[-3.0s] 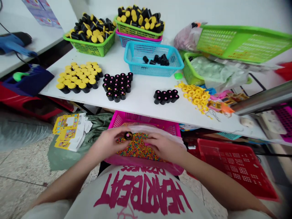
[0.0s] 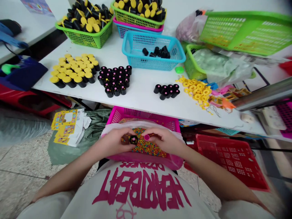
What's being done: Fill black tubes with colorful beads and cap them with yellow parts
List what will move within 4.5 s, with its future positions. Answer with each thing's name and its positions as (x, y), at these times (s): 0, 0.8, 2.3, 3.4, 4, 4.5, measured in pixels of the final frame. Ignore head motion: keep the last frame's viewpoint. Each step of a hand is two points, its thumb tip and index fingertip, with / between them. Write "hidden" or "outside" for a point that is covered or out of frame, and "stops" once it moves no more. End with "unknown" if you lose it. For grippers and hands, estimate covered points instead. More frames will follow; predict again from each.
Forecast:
black tube with pink center: (133, 140) (109, 90) (107, 92) hidden hidden hidden
black tube with pink center: (157, 89) (157, 89) (130, 141) (103, 92) stops
black tube with pink center: hidden (163, 96) (163, 96) (163, 96) (164, 95) (139, 126)
left hand: (133, 144)/(135, 137) (114, 91)/(105, 81) (133, 145)/(134, 139) (108, 96)/(95, 81) (168, 101)/(163, 85) (139, 130)/(145, 123)
right hand: (150, 138)/(141, 137) (137, 144)/(133, 144) (137, 141)/(130, 139) (142, 142)/(138, 144) (132, 146)/(128, 146) (136, 145)/(131, 141)

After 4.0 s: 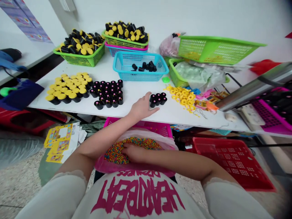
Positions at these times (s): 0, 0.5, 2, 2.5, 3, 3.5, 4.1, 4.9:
black tube with pink center: (153, 103) (132, 134) (125, 151) (123, 151) (99, 118) (96, 101) stops
black tube with pink center: hidden (152, 98) (152, 98) (152, 98) (152, 98) (152, 98) (152, 98) (129, 150)
left hand: (156, 108)/(151, 95) (131, 138)/(137, 131) (126, 154)/(131, 148) (125, 155)/(130, 150) (103, 122)/(100, 115) (98, 105)/(89, 92) (153, 101)/(153, 95) (128, 155)/(133, 148)
right hand: (128, 155)/(124, 156) (131, 154)/(126, 150) (131, 154)/(125, 152) (136, 153)/(124, 155) (147, 146)/(139, 144) (135, 151)/(131, 152) (128, 155)/(122, 155) (135, 148)/(129, 147)

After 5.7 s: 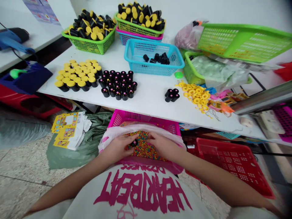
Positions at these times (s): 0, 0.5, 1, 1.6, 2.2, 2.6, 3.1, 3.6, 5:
black tube with pink center: (134, 143) (101, 99) (105, 94) (105, 94) (105, 94) (105, 94) (105, 94) hidden hidden
black tube with pink center: (168, 98) (168, 98) (168, 98) (169, 95) (136, 143) (134, 141) (131, 132) (105, 95) (108, 94)
black tube with pink center: hidden hidden hidden hidden (169, 94) (169, 94) (169, 94) (169, 94) (135, 143)
small pink scoop: hidden hidden hidden hidden hidden (142, 136) (147, 144) hidden (140, 141)
left hand: (133, 148)/(140, 135) (106, 103)/(91, 84) (107, 95)/(91, 81) (173, 100)/(167, 88) (137, 147)/(140, 140) (137, 146)/(141, 139) (132, 135)/(133, 127) (111, 99)/(97, 85) (136, 149)/(137, 141)
right hand: (154, 145)/(145, 144) (139, 147)/(135, 147) (131, 150)/(125, 149) (140, 149)/(134, 147) (145, 143)/(139, 139) (141, 140)/(135, 140) (151, 144)/(143, 143) (142, 147)/(137, 149) (143, 141)/(136, 141)

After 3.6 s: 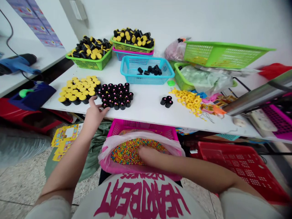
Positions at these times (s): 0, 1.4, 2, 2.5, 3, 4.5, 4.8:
black tube with pink center: (163, 101) (134, 151) (134, 147) (107, 108) hidden hidden hidden
black tube with pink center: (169, 104) (169, 104) (169, 104) (169, 104) (169, 104) (129, 154) (132, 152)
left hand: (110, 109)/(97, 97) (136, 156)/(137, 149) (136, 152)/(138, 144) (112, 110)/(102, 99) (131, 103)/(129, 97) (131, 158)/(135, 153) (132, 157)/(137, 150)
right hand: (142, 154)/(138, 157) (142, 148)/(136, 148) (145, 147)/(136, 147) (146, 153)/(142, 156) (133, 157)/(130, 157) (137, 151)/(130, 153) (136, 152)/(130, 153)

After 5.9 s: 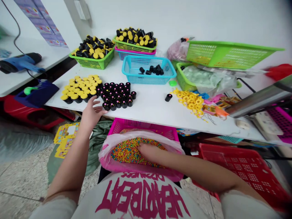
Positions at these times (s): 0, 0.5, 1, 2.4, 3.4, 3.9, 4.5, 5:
black tube with pink center: (168, 97) (169, 97) (161, 114) (128, 150) (125, 114) (148, 106) (153, 104) (148, 112)
yellow cap: hidden hidden hidden hidden hidden (189, 105) (176, 89) (148, 110)
left hand: (106, 110)/(95, 96) (169, 103)/(167, 92) (163, 119)/(166, 113) (130, 154)/(134, 147) (128, 117)/(126, 109) (150, 110)/(148, 104) (157, 109)/(151, 104) (146, 111)/(144, 105)
right hand: (144, 151)/(140, 153) (131, 154)/(131, 156) (135, 156)/(129, 155) (136, 155)/(129, 157) (148, 159)/(143, 152) (186, 106)/(183, 105) (180, 89)/(176, 92) (151, 107)/(150, 105)

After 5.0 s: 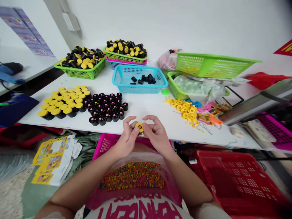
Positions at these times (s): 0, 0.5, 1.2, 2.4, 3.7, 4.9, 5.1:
black tube with pink center: (140, 130) (137, 136) (141, 136) (145, 123) stops
black tube with pink center: (125, 106) (125, 106) (125, 106) (124, 106) (137, 138) (140, 150) (140, 149)
yellow cap: (140, 127) (139, 130) (142, 134) (146, 120) stops
yellow cap: hidden hidden hidden (189, 108) (138, 136) (141, 148) (141, 147)
left hand: (137, 128)/(136, 120) (135, 123)/(137, 125) (142, 140)/(140, 127) (127, 106)/(123, 100) (136, 136)/(135, 131) (139, 153)/(151, 139) (140, 151)/(149, 146)
right hand: (143, 124)/(142, 121) (138, 140)/(136, 127) (146, 136)/(140, 127) (187, 104)/(184, 102) (143, 130)/(146, 132) (142, 151)/(135, 141) (141, 148)/(135, 139)

